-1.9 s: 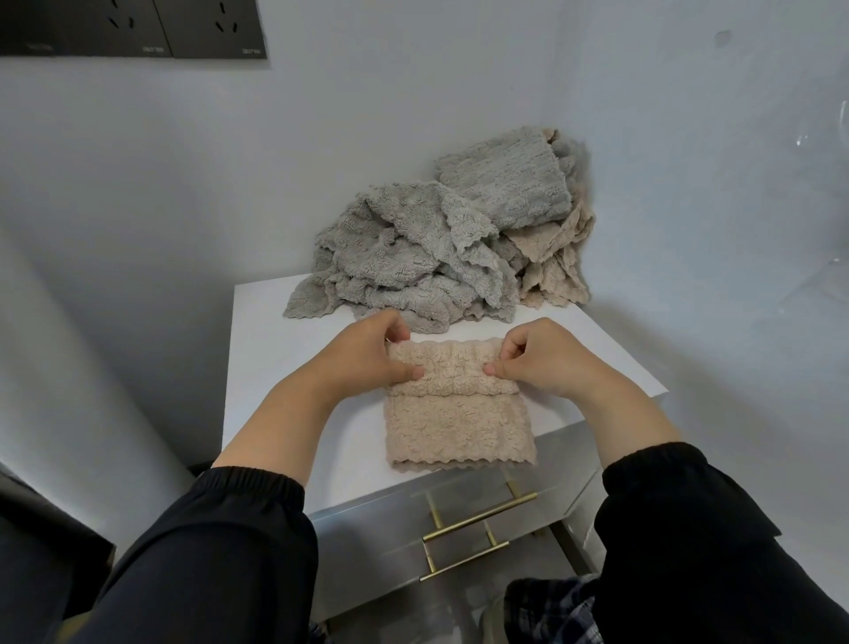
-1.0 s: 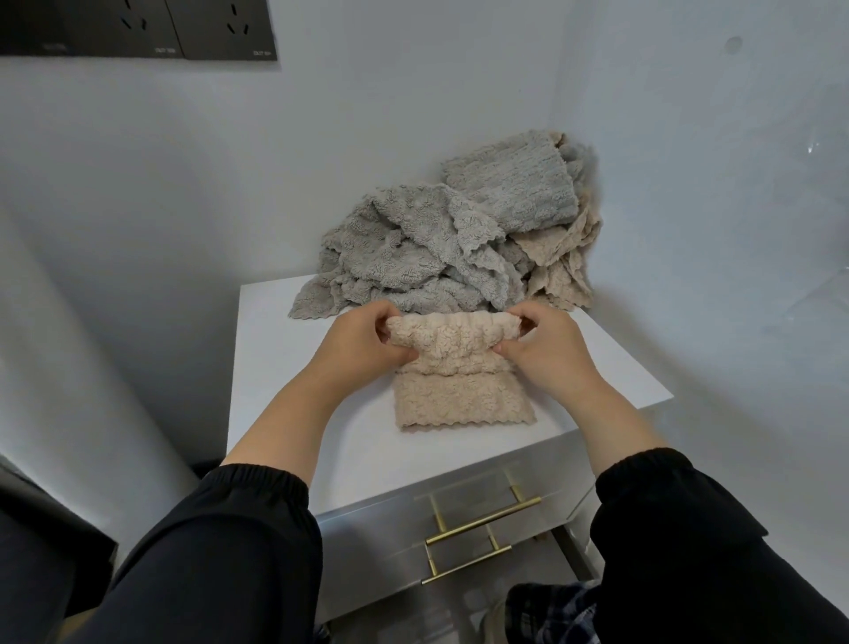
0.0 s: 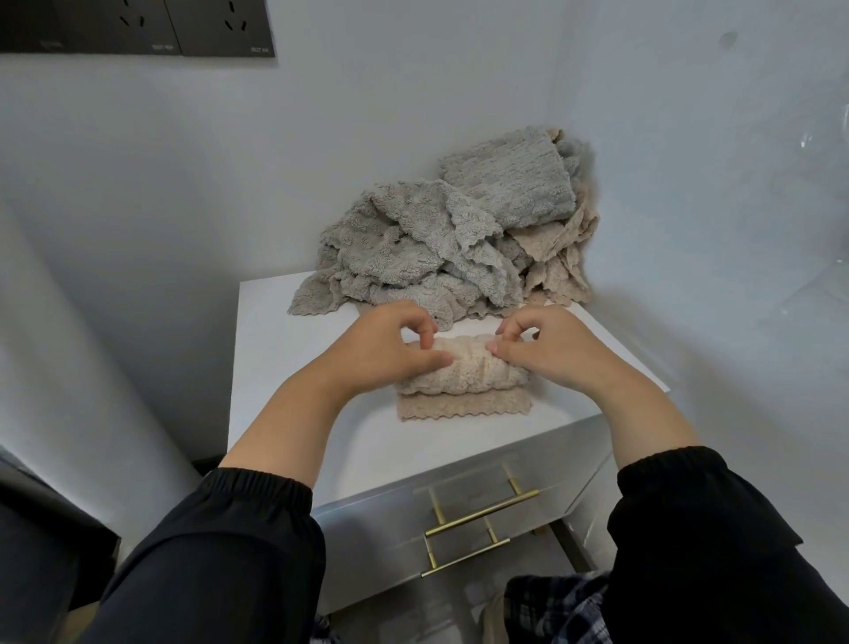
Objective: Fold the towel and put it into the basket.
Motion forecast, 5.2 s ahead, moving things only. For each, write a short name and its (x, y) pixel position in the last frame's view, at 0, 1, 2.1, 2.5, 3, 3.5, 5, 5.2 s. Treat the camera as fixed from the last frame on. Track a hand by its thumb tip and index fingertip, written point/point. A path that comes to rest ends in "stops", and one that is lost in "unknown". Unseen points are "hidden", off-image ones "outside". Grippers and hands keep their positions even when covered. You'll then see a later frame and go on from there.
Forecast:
beige textured towel: (464, 373) (467, 370) (847, 529) outside outside outside outside outside
left hand: (451, 357)/(427, 353) (447, 398)/(435, 372) outside outside outside outside outside outside
right hand: (483, 343)/(506, 354) (490, 362)/(483, 343) outside outside outside outside outside outside

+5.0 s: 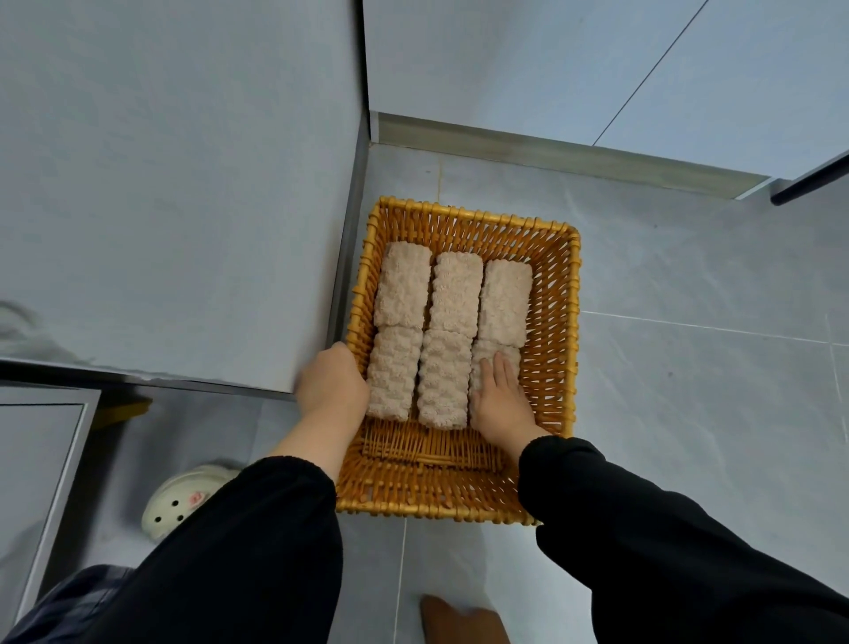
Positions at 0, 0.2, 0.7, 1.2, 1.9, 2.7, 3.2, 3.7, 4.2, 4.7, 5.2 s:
left hand: (345, 364)/(349, 371) (339, 358)/(345, 364) (378, 370)/(369, 345) (391, 326)/(375, 223) unknown
right hand: (476, 386)/(488, 356) (475, 378)/(486, 353) (487, 360)/(487, 350) (503, 262)/(515, 189) unknown

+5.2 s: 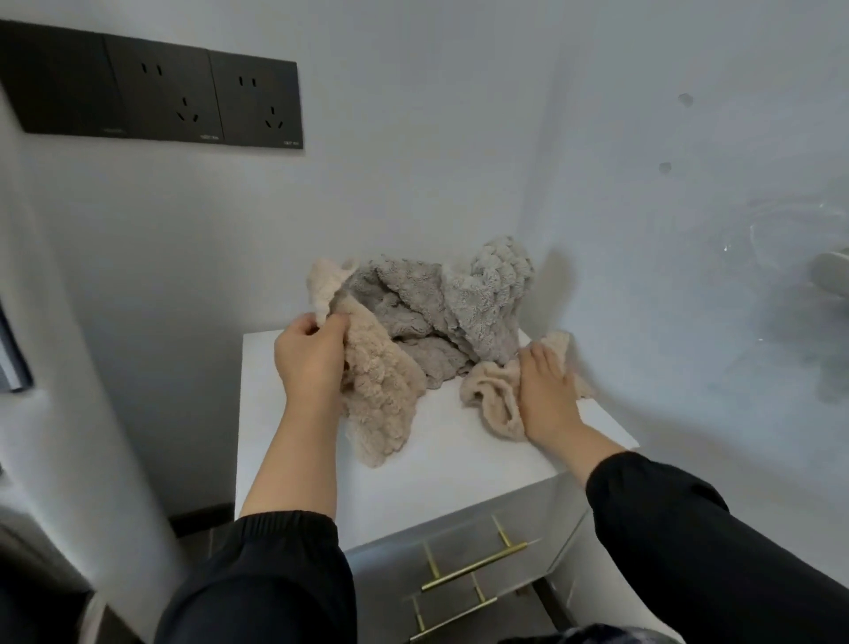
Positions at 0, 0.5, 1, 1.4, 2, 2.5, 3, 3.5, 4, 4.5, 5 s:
beige textured towel: (371, 369) (415, 424) (435, 426) (420, 462) (418, 480) (402, 466) (402, 468) (420, 448) (411, 467) (400, 484) (398, 472)
beige textured towel: (520, 389) (554, 384) (554, 384) (554, 384) (554, 384) (554, 384) (541, 369) (546, 377) stops
left hand: (348, 317)/(336, 332) (391, 354)/(380, 366) (381, 352)/(398, 356) (347, 392)/(342, 359) (379, 440)/(369, 390) (311, 422)/(324, 391) (399, 423)/(390, 400) (375, 380)/(382, 367) (388, 438)/(379, 421) (315, 417)/(312, 399) (292, 400)/(302, 373)
right hand: (506, 383)/(526, 344) (479, 343)/(455, 369) (474, 401)/(477, 405) (481, 376)/(471, 395) (476, 455)/(480, 458) (496, 397)/(495, 401) (532, 397)/(530, 392) (517, 376)/(510, 362) (452, 444)/(457, 439) (470, 401)/(464, 402) (491, 393)/(476, 383)

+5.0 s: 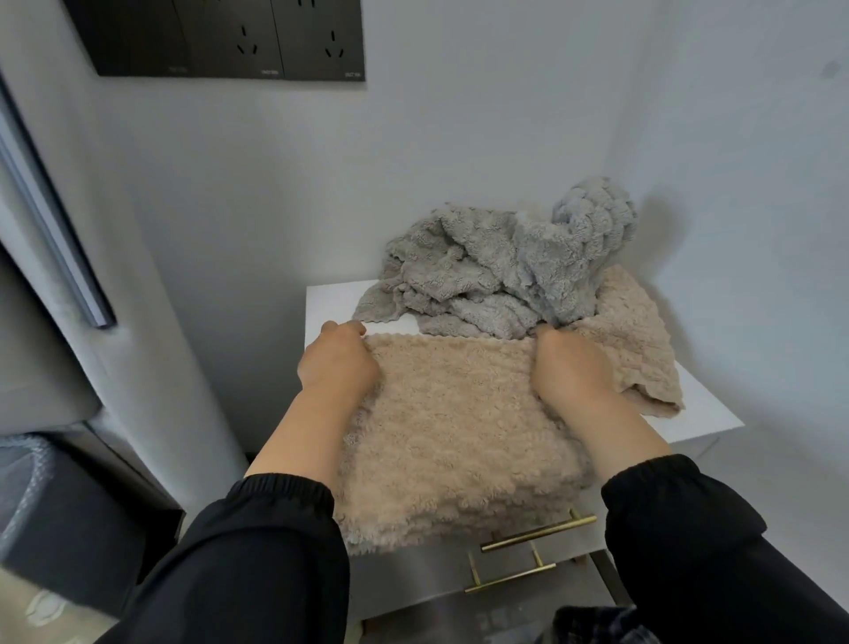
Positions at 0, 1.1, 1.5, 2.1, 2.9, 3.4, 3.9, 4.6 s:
beige textured towel: (458, 432) (469, 437) (466, 436) (468, 414) (461, 429) (456, 385) (473, 398) (488, 382)
left hand: (353, 352)/(362, 327) (345, 354)/(348, 355) (345, 339)/(354, 351) (379, 321)/(379, 321) (379, 363)/(368, 342) (397, 398)/(395, 339) (402, 393)/(413, 403) (384, 398)/(403, 396)
right hand: (563, 356)/(546, 345) (571, 346)/(566, 367) (571, 334)/(568, 347) (583, 325)/(578, 332) (553, 393)/(564, 396) (555, 386)/(509, 350) (573, 365)/(570, 362) (590, 385)/(580, 386)

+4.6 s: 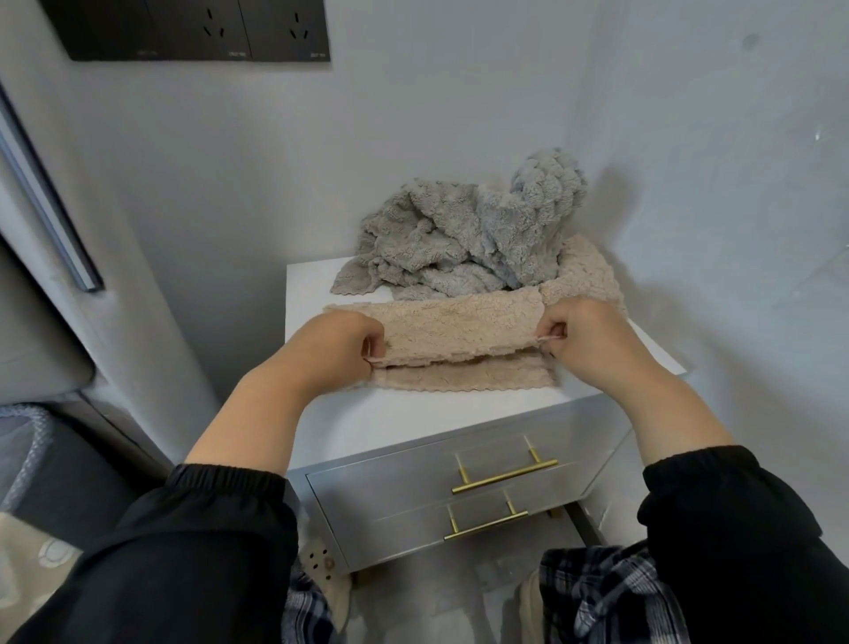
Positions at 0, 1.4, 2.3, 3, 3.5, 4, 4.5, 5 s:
beige textured towel: (454, 341) (443, 351) (440, 433) (455, 394) (460, 395) (459, 387) (459, 403) (461, 409)
left hand: (359, 359)/(376, 356) (404, 325)/(402, 319) (431, 339)/(402, 333) (462, 322)/(456, 328) (427, 300)/(407, 306) (384, 305)/(405, 303) (414, 331)/(407, 319) (417, 344)/(407, 332)
right hand: (548, 341)/(538, 341) (487, 325)/(484, 310) (514, 359)/(550, 366) (499, 334)/(509, 299) (483, 309)/(496, 306) (492, 301)/(480, 304) (488, 337)/(488, 321) (488, 336)/(490, 316)

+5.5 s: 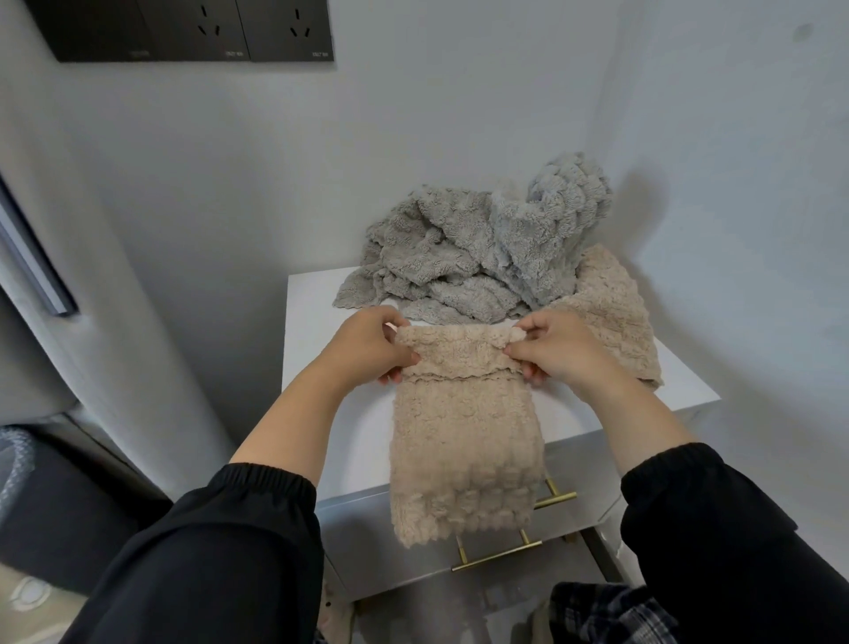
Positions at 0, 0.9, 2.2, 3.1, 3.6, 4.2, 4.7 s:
beige textured towel: (466, 425) (456, 407) (461, 372) (463, 377) (461, 382) (471, 360) (683, 379)
left hand: (413, 358)/(407, 336) (388, 347)/(419, 349) (427, 356)/(413, 332) (431, 334)/(420, 362) (437, 386)/(427, 347) (456, 372)/(432, 338) (671, 400)/(661, 362)
right hand: (507, 353)/(508, 337) (494, 384)/(511, 376) (489, 351)/(494, 331) (490, 349)/(503, 373) (483, 385)/(493, 339) (473, 354)/(492, 326) (728, 321)/(757, 354)

